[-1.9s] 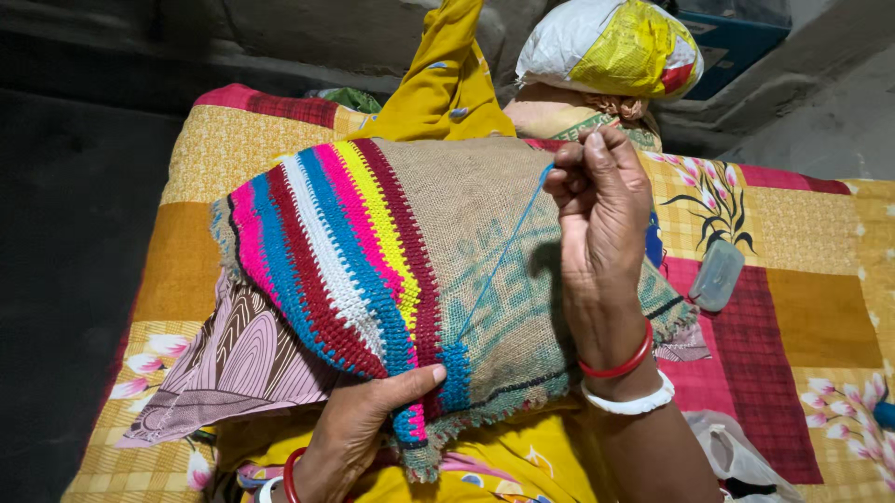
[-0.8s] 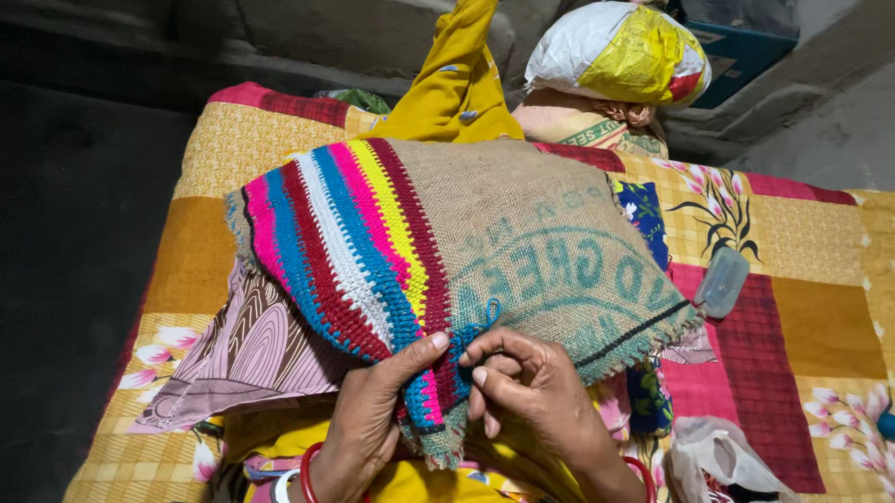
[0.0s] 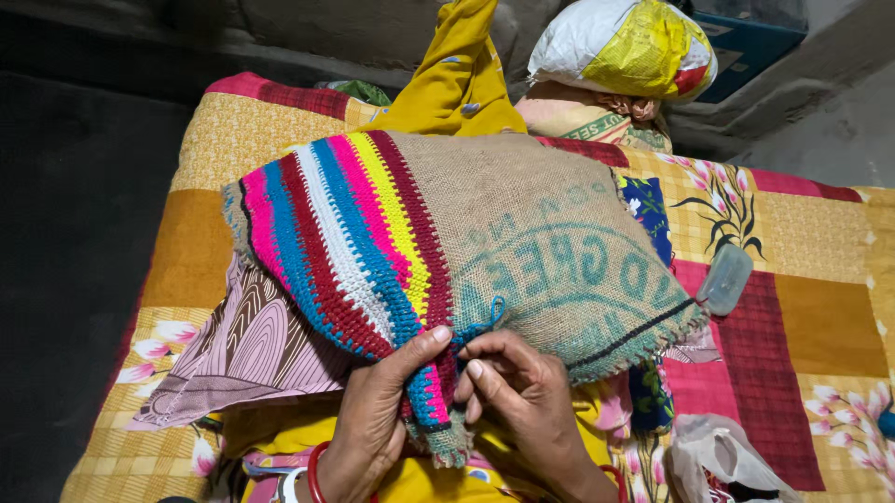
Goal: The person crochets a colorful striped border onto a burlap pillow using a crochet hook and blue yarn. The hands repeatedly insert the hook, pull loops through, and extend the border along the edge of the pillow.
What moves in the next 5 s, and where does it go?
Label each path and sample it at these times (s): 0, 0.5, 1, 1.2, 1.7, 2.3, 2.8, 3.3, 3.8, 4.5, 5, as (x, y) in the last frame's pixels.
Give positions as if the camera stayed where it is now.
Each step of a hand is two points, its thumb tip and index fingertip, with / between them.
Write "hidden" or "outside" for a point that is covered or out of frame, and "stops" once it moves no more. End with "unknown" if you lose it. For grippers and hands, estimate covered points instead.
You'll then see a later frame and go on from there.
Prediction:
blue yarn strand with needle: (491, 317) (471, 336) (482, 260) (490, 247) (514, 245) (475, 347) (474, 348) (472, 347) (468, 346) (466, 348) (481, 339)
left hand: (435, 338)/(446, 343) (455, 361)/(450, 333) (454, 365)/(447, 329) (454, 366)/(447, 327) (449, 363)/(446, 325) (439, 348)/(442, 328) (438, 347)/(442, 325) (441, 349)/(447, 335) (438, 345)/(445, 331) (435, 343)/(447, 341) (434, 341)/(439, 324)
right hand: (472, 368)/(464, 358) (467, 336)/(477, 325) (525, 166)/(515, 164) (549, 151)/(542, 145) (601, 160)/(596, 153) (478, 380)/(468, 373) (484, 376)/(472, 367) (485, 358)/(473, 359) (477, 362)/(467, 360) (471, 360)/(465, 357) (496, 350)/(494, 326)

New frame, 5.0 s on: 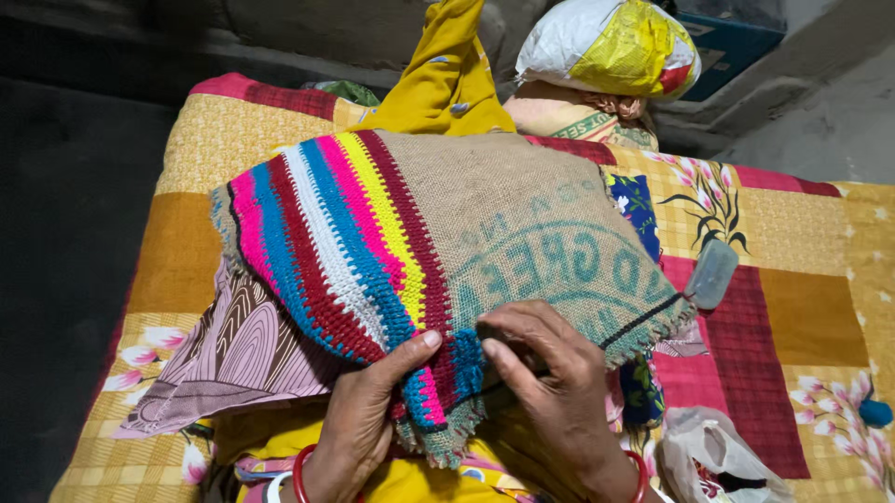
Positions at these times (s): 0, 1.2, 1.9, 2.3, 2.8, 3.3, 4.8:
blue yarn strand with needle: (474, 338) (474, 352) (440, 313) (446, 271) (463, 243) (409, 376) (440, 354)
left hand: (427, 341)/(432, 324) (430, 342)/(433, 322) (442, 360)/(437, 325) (442, 365)/(437, 328) (442, 366)/(436, 331) (424, 347)/(435, 354) (428, 339)/(445, 352)
right hand: (489, 348)/(487, 324) (476, 375)/(476, 340) (438, 286)/(436, 289) (469, 176)/(463, 175) (521, 124)/(510, 122) (433, 431)/(428, 429) (466, 369)/(457, 361)

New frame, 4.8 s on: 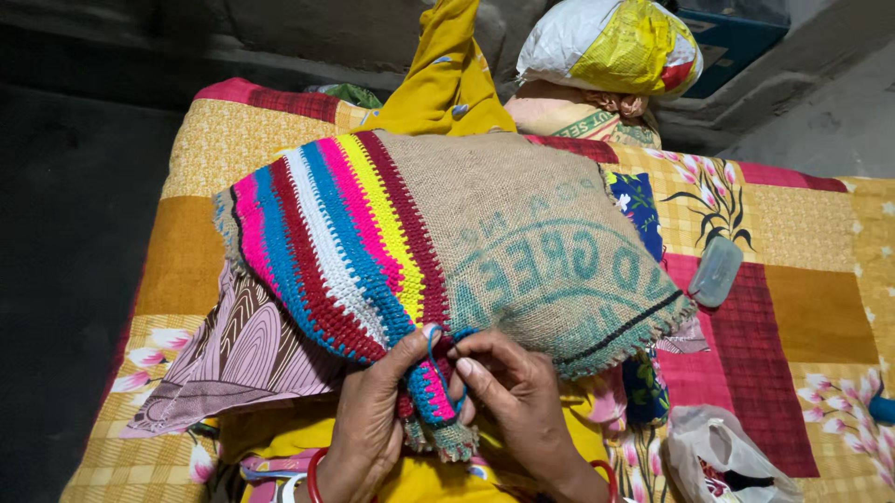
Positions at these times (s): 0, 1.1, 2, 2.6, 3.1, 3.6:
blue yarn strand with needle: (436, 352) (475, 323) (441, 355) (453, 359) (456, 357) (449, 345)
left hand: (424, 337)/(441, 350) (433, 349)/(426, 319) (431, 349)/(432, 320) (426, 347)/(430, 334) (427, 346)/(437, 338) (426, 346)/(435, 343)
right hand: (462, 367)/(454, 359) (525, 255)/(518, 249) (476, 408)/(476, 387) (474, 369)/(465, 364) (474, 360)/(468, 355) (467, 354)/(463, 352)

